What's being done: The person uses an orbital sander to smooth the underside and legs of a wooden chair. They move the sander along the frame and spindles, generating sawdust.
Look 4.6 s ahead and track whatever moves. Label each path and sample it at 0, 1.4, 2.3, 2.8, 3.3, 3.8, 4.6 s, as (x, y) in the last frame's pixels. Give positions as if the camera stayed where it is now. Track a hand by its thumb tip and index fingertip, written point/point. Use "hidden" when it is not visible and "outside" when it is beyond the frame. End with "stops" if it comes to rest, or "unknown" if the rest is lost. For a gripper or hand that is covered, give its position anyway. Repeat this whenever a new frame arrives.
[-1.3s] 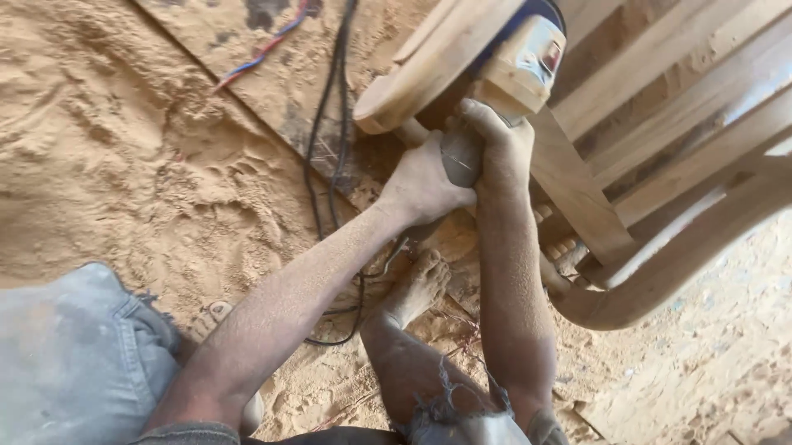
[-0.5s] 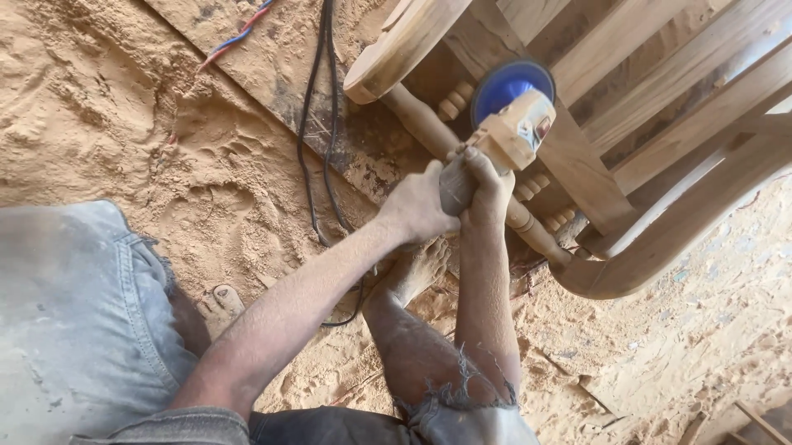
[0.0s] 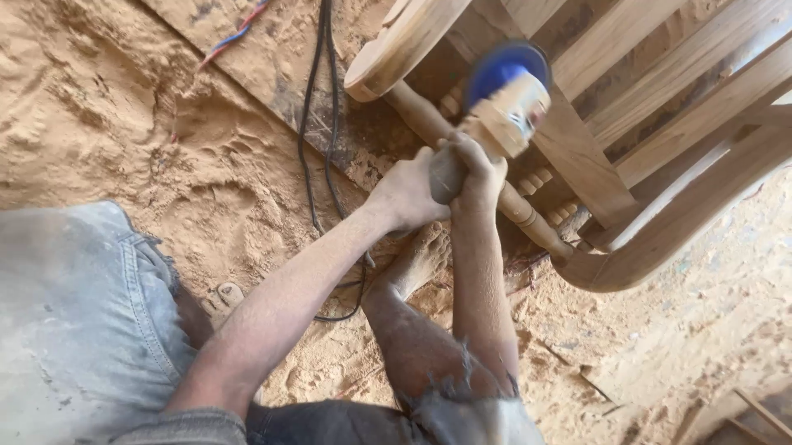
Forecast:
dusty electric sander with blue disc: (491, 130) (496, 113) (488, 79) (458, 134) (566, 226) (499, 123) (556, 192)
left hand: (450, 214)/(432, 167) (473, 195)/(446, 151) (454, 168)/(430, 126) (454, 210)/(420, 167) (510, 271)/(507, 232) (476, 197)/(450, 153) (510, 251)/(494, 210)
right hand: (459, 134)/(464, 123) (466, 127)/(471, 112) (453, 89)/(457, 80) (432, 145)/(439, 127) (550, 222)/(549, 210) (471, 129)/(475, 118) (532, 197)/(536, 184)

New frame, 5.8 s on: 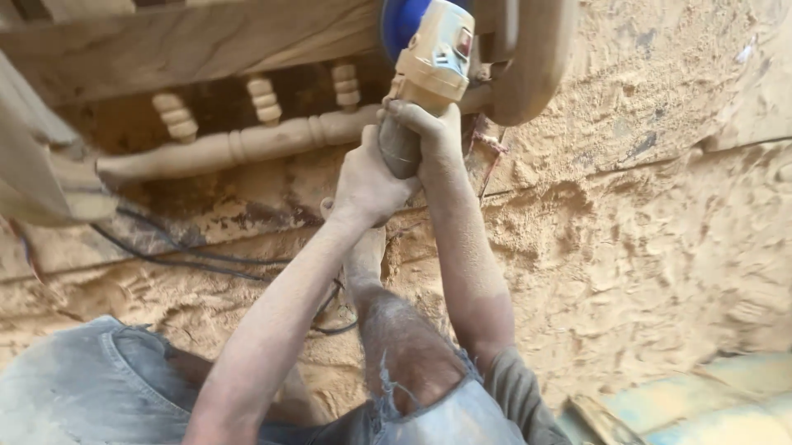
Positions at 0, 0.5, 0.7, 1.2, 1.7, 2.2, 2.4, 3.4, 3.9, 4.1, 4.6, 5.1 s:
dusty electric sander with blue disc: (423, 87) (445, 38) (449, 51) (388, 84) (436, 62) (304, 85) (378, 84) (440, 92) (322, 125) (392, 101) (379, 65) (308, 93)
left hand: (424, 173)/(386, 142) (430, 144)/(394, 103) (433, 152)/(398, 113) (395, 174)/(360, 138) (431, 149)/(397, 109) (347, 169)/(302, 129) (386, 174)/(353, 131) (427, 177)/(396, 146) (351, 206)/(313, 177) (399, 185)/(363, 147) (394, 155)/(358, 112) (350, 172)/(310, 139)
right hand: (398, 107)/(400, 84) (423, 43)/(420, 37) (423, 60)/(418, 52) (362, 101)/(365, 83) (411, 68)/(411, 58) (280, 105)/(279, 83) (351, 102)/(357, 85) (411, 108)/(415, 92) (298, 152)/(301, 127) (366, 123)/(371, 102) (357, 87)/(362, 70) (289, 136)/(295, 107)

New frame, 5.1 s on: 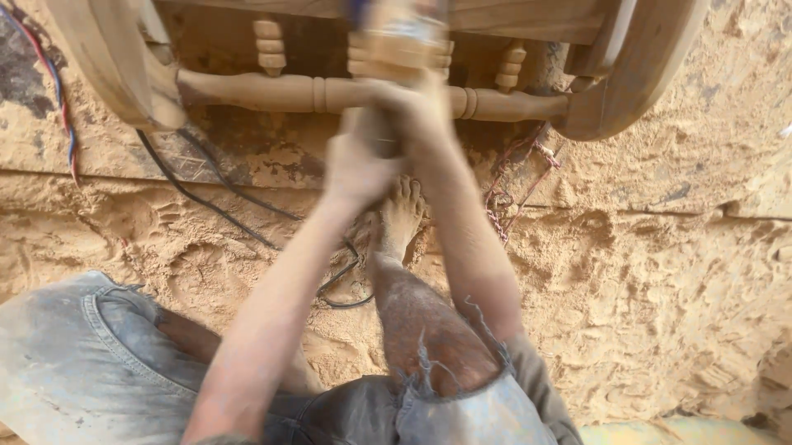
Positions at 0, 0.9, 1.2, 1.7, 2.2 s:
dusty electric sander with blue disc: (396, 62) (353, 36) (352, 56) (528, 67) (439, 30)
left hand: (415, 150)/(380, 109) (389, 127)/(346, 97) (394, 141)/(354, 109) (497, 163)/(473, 124) (437, 134)/(398, 99)
right hand: (369, 99)/(376, 73) (328, 63)/(334, 42) (330, 88)/(335, 61) (500, 81)/(504, 66) (406, 58)/(410, 47)

